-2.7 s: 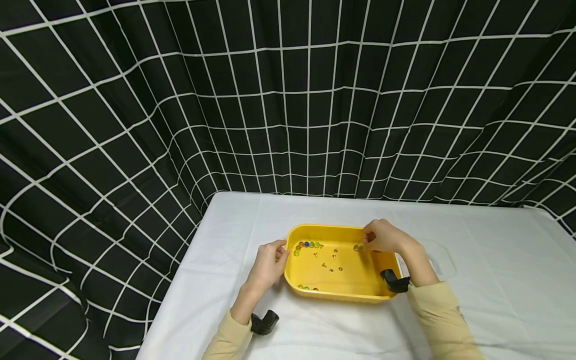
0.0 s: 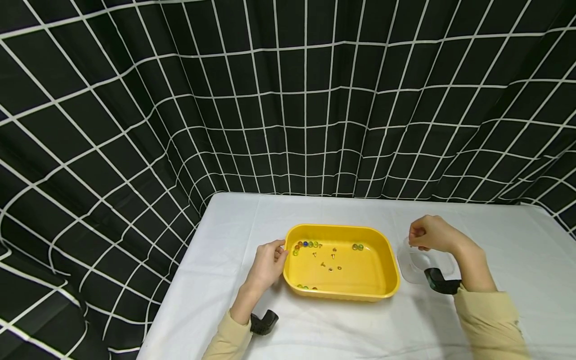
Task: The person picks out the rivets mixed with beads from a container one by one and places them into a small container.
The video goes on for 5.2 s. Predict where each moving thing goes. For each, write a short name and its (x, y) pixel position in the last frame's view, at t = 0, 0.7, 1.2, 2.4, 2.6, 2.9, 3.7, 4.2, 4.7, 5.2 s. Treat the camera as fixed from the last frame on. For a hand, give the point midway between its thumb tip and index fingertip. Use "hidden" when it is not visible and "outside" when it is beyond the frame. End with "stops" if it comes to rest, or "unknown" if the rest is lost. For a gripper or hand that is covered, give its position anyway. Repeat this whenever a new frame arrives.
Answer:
small metal rivet: (409, 245) (413, 247) (400, 256) stops
right hand: (417, 245) (420, 247) (420, 247) (389, 240) (384, 240) (378, 241) (360, 248) (354, 252) (349, 259) (347, 266)

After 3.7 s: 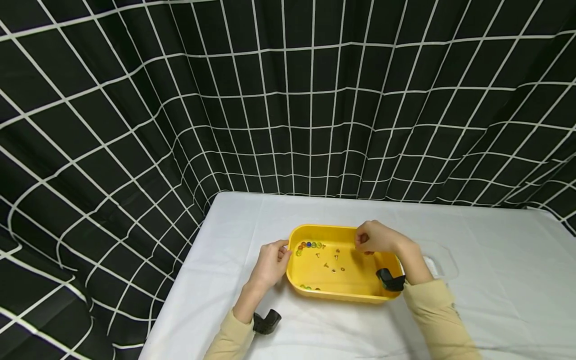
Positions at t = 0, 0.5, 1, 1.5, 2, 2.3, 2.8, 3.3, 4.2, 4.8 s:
small metal rivet: (343, 269) (343, 269) (343, 269) (343, 269) (343, 269) (342, 270) (342, 270) (342, 270) (344, 263) (354, 257)
right hand: (364, 250) (358, 254) (352, 260) (351, 267) (349, 271) (349, 272) (350, 271) (349, 270) (354, 261) (363, 255)

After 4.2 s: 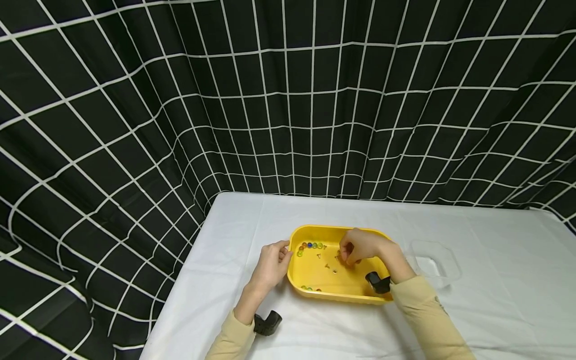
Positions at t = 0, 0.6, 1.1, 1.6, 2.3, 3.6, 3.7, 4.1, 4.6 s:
small metal rivet: (345, 264) (355, 258) (369, 248) (383, 246) (400, 250) (419, 252) stops
right hand: (355, 261) (364, 256) (377, 249) (391, 247) (408, 249) (426, 254) stops

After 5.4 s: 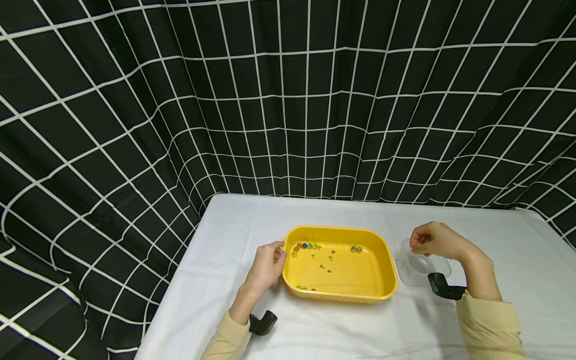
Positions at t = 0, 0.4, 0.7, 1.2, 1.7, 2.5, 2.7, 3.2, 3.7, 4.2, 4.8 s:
right hand: (418, 251) (411, 249) (404, 247) (389, 244) (374, 246) (354, 255) (350, 257) (344, 263) (336, 268) (335, 272) (335, 274)

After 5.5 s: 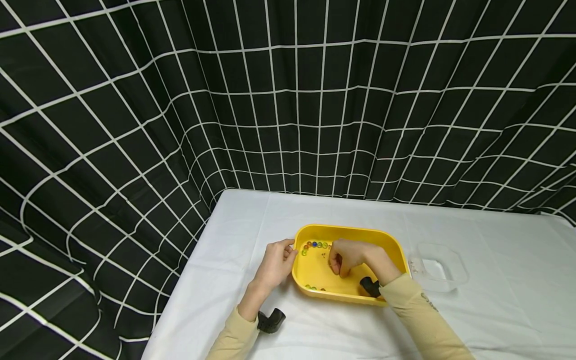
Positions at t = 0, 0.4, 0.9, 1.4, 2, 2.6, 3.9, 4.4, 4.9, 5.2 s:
small metal rivet: (339, 273) (339, 273) (342, 274) (346, 270) (355, 264) (369, 261) (396, 255) (406, 256) (416, 257) (421, 259)
right hand: (347, 276) (348, 276) (350, 273) (355, 269) (365, 263) (377, 261) (404, 256) (413, 257) (424, 258) (427, 259)

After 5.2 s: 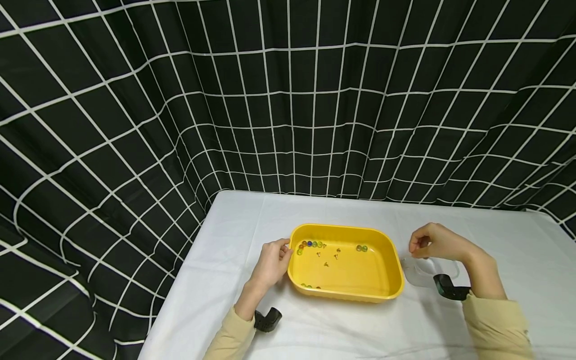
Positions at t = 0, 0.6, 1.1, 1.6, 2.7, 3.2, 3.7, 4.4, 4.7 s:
small metal rivet: (412, 255) (418, 257) (420, 257) (421, 267) stops
right hand: (419, 255) (423, 256) (425, 257) (418, 252) (381, 243) (366, 245) (354, 248) (344, 254) (343, 254)

